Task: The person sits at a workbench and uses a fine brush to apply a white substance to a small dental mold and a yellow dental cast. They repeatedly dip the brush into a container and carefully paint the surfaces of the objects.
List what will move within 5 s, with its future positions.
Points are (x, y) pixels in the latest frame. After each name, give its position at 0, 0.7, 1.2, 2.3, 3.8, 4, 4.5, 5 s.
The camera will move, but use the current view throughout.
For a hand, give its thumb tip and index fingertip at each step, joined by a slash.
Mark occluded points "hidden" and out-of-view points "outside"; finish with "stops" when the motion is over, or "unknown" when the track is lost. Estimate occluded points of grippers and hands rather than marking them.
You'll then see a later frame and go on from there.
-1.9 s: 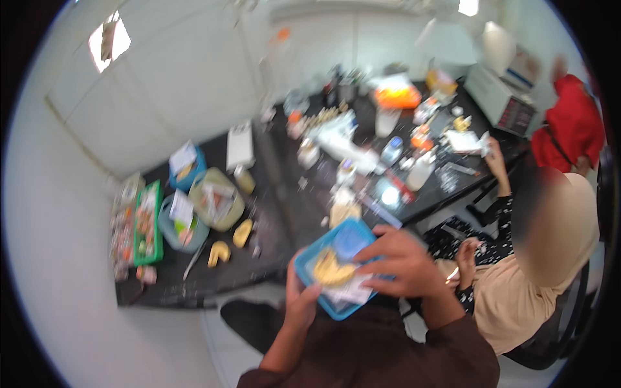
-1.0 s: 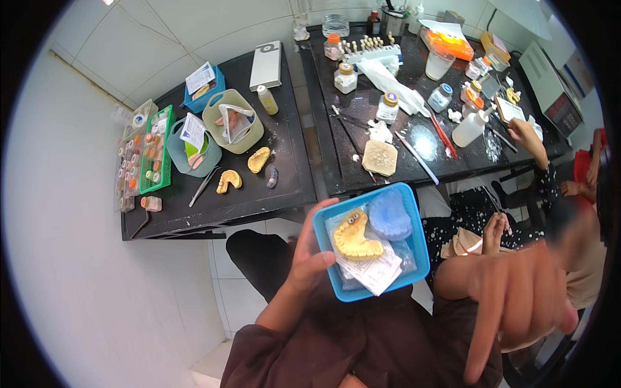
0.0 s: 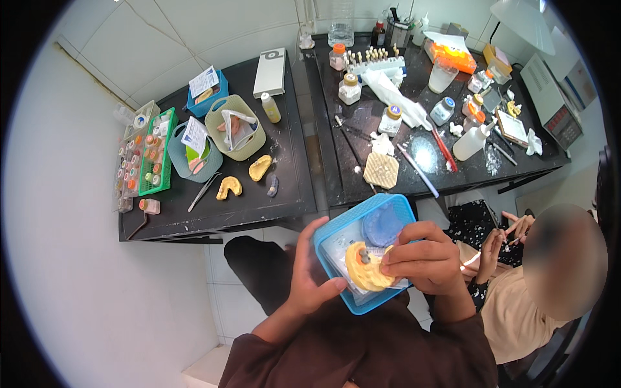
blue plastic basket: (367, 253) (367, 253) (333, 241) (243, 54) (235, 73) (253, 68) stops
yellow dental cast with metal crowns: (366, 270) (365, 266) (329, 244) (237, 52) hidden hidden hidden hidden
left hand: (347, 283)/(323, 216) (343, 277)/(323, 216) (301, 264)/(290, 214) (229, 57)/(236, 57) (236, 70)/(211, 70) (265, 82)/(234, 59) (262, 90)/(243, 58) (260, 93)/(246, 61)
right hand: (395, 274)/(385, 266) (391, 270)/(382, 265) (370, 267)/(374, 246) (355, 261)/(351, 252) (353, 251)/(347, 242) (357, 250)/(351, 243) (358, 256)/(353, 248) (365, 255)/(360, 247)

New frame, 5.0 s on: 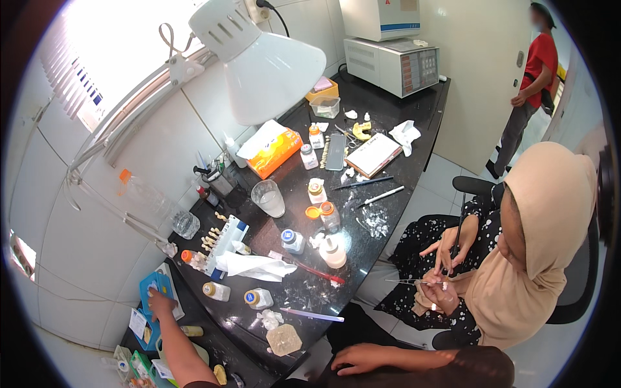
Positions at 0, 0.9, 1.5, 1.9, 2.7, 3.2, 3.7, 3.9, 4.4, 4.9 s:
small grey dental model: (238, 380) (238, 380) (238, 380) (238, 380) (238, 380) (238, 380) (238, 387) outside outside outside
left hand: (177, 307)/(148, 287) (175, 306)/(148, 281) (160, 297)/(135, 276) (138, 329)/(109, 308) outside (252, 379)/(242, 380) (249, 387)/(242, 386) outside outside outside/(320, 386)
right hand: (339, 374)/(334, 368) (340, 380)/(334, 372) (341, 384)/(335, 378) (336, 385)/(329, 379) (303, 341)/(279, 316) (305, 334)/(290, 308) (305, 340)/(295, 312) (308, 386)/(293, 375) outside (306, 387)/(299, 382)

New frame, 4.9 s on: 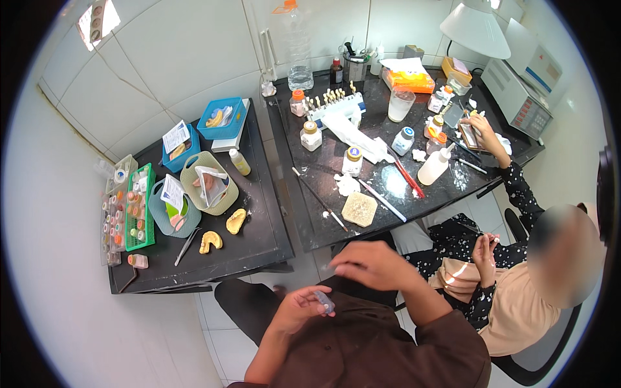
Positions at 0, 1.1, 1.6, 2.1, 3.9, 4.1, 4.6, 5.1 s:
small grey dental model: (324, 301) (304, 294) (297, 293) (307, 287) (277, 292) (276, 295) (278, 301) (277, 308)
white dental crown: (327, 307) (308, 299) hidden hidden (289, 290) (289, 294) (290, 298) (289, 301)
black brush with broad orange bristles: (472, 166) (472, 166) (472, 166) (472, 166) (443, 225) (403, 231) (360, 263) (352, 307)
left hand: (322, 307)/(328, 289) (306, 300)/(307, 281) (295, 297)/(296, 280) (300, 293)/(304, 275) (294, 295)/(275, 284) (295, 298)/(276, 289) (298, 302)/(275, 294) (300, 304)/(274, 301)
right hand: (340, 272)/(336, 262) (323, 199)/(325, 188) (382, 210)/(387, 198) (410, 218)/(412, 212) (470, 248)/(464, 238) (432, 249)/(444, 243) (379, 274)/(383, 265) (345, 312)/(335, 306)

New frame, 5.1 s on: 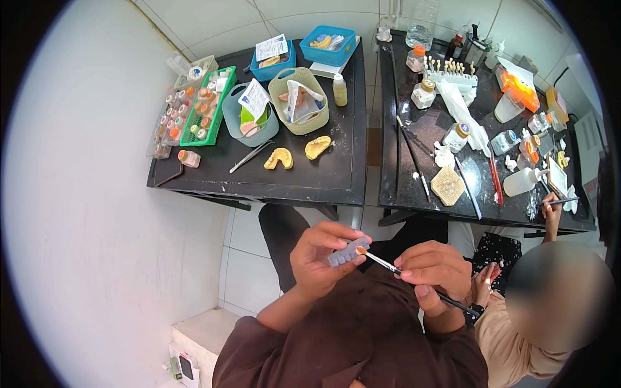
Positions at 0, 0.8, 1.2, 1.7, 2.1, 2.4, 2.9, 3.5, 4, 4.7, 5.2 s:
small grey dental model: (348, 253) (348, 255) (347, 255) (349, 254) (342, 251) (344, 251) (344, 253) (333, 237) (346, 235) (348, 240) (361, 251)
white dental crown: (360, 250) (359, 252) (358, 253) (358, 257) (353, 250) (355, 250) (355, 251) (339, 243) (347, 243) (344, 249) (357, 261)
black brush with broad orange bristles: (419, 281) (429, 288) (429, 285) (422, 268) (416, 277) (416, 283) (415, 282) (479, 163) (479, 169) (477, 179) (477, 179)
fine black brush with white end: (413, 159) (413, 159) (413, 159) (413, 159) (413, 159) (413, 159) (413, 159) (413, 159) (413, 159) (499, 184) (417, 288)
left hand: (363, 257)/(341, 244) (364, 266)/(341, 248) (363, 266)/(343, 249) (358, 265)/(342, 245) (356, 256)/(337, 241) (357, 257)/(339, 242) (357, 260)/(341, 243) (340, 248)/(336, 224) (342, 242)/(353, 207) (336, 246)/(364, 207) (347, 255)/(378, 227)
right hand: (413, 284)/(406, 274) (418, 285)/(411, 277) (418, 283)/(411, 275) (425, 274)/(412, 264) (388, 275)/(404, 268) (386, 275)/(401, 275) (385, 272)/(402, 274) (477, 190)/(484, 197) (438, 171)/(448, 159) (445, 192)/(455, 190) (382, 277)/(400, 272)

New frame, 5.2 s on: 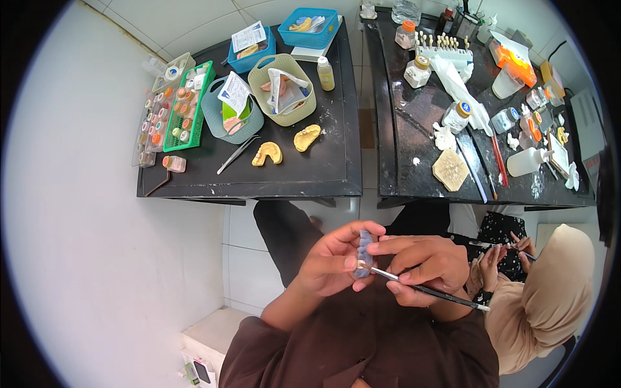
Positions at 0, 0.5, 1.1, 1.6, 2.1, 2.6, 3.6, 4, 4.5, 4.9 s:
small grey dental model: (364, 253) (378, 259) (374, 260) (370, 260) (370, 259) (371, 258) (369, 261) (368, 259) (326, 171) (326, 167)
white dental crown: (361, 264) (372, 270) (371, 266) (367, 265) (366, 265) (366, 265) (378, 257) (385, 260) (399, 259) (401, 249)
fine black brush with white end: (427, 289) (437, 294) (433, 296) (428, 296) (427, 296) (429, 298) (406, 291) (424, 280) (440, 272) (436, 274)
left hand: (349, 260)/(380, 225) (363, 264)/(390, 232) (361, 262)/(388, 237) (356, 260)/(387, 231) (355, 259)/(388, 224) (357, 260)/(385, 219) (372, 268)/(372, 252) (372, 264)/(368, 246) (330, 177)/(322, 169) (349, 211)/(347, 202)
right hand: (389, 279)/(408, 276) (396, 282)/(417, 282) (393, 283)/(410, 283) (387, 282)/(406, 284) (386, 281)/(405, 285) (387, 280)/(407, 284) (382, 268)/(393, 275) (379, 268)/(408, 270) (392, 270)/(425, 263) (395, 255)/(424, 263)

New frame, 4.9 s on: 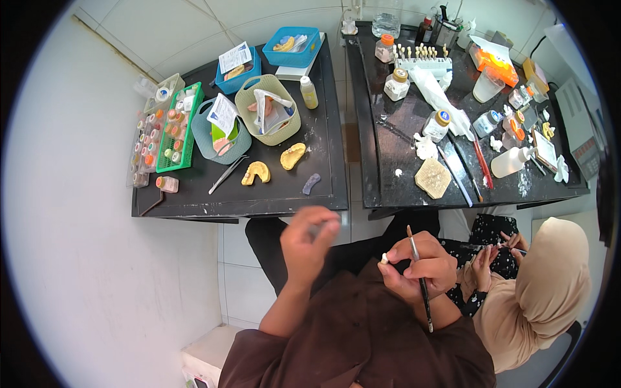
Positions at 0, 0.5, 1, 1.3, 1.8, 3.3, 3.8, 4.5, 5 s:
white dental crown: (384, 258) (373, 263) (366, 267) (363, 265) (364, 265) (367, 276) (373, 273) (368, 266) (347, 254)
fine black brush with white end: (420, 279) (405, 291) (423, 293) (409, 301) (409, 305) (412, 281) (412, 277) (421, 265) (520, 206)
left hand: (335, 225)/(332, 217) (371, 273)/(372, 261) (364, 272)/(368, 265) (356, 269)/(367, 264) (356, 269)/(368, 263) (365, 281)/(368, 270) (368, 280)/(370, 270) (364, 272)/(365, 262) (345, 260)/(345, 253)
right hand: (379, 264)/(408, 269) (377, 270)/(389, 277) (392, 298)/(393, 277) (380, 287)/(391, 281) (378, 283)/(400, 286) (375, 279)/(386, 272) (373, 278)/(387, 270) (389, 269)/(397, 252) (503, 180)/(500, 174)

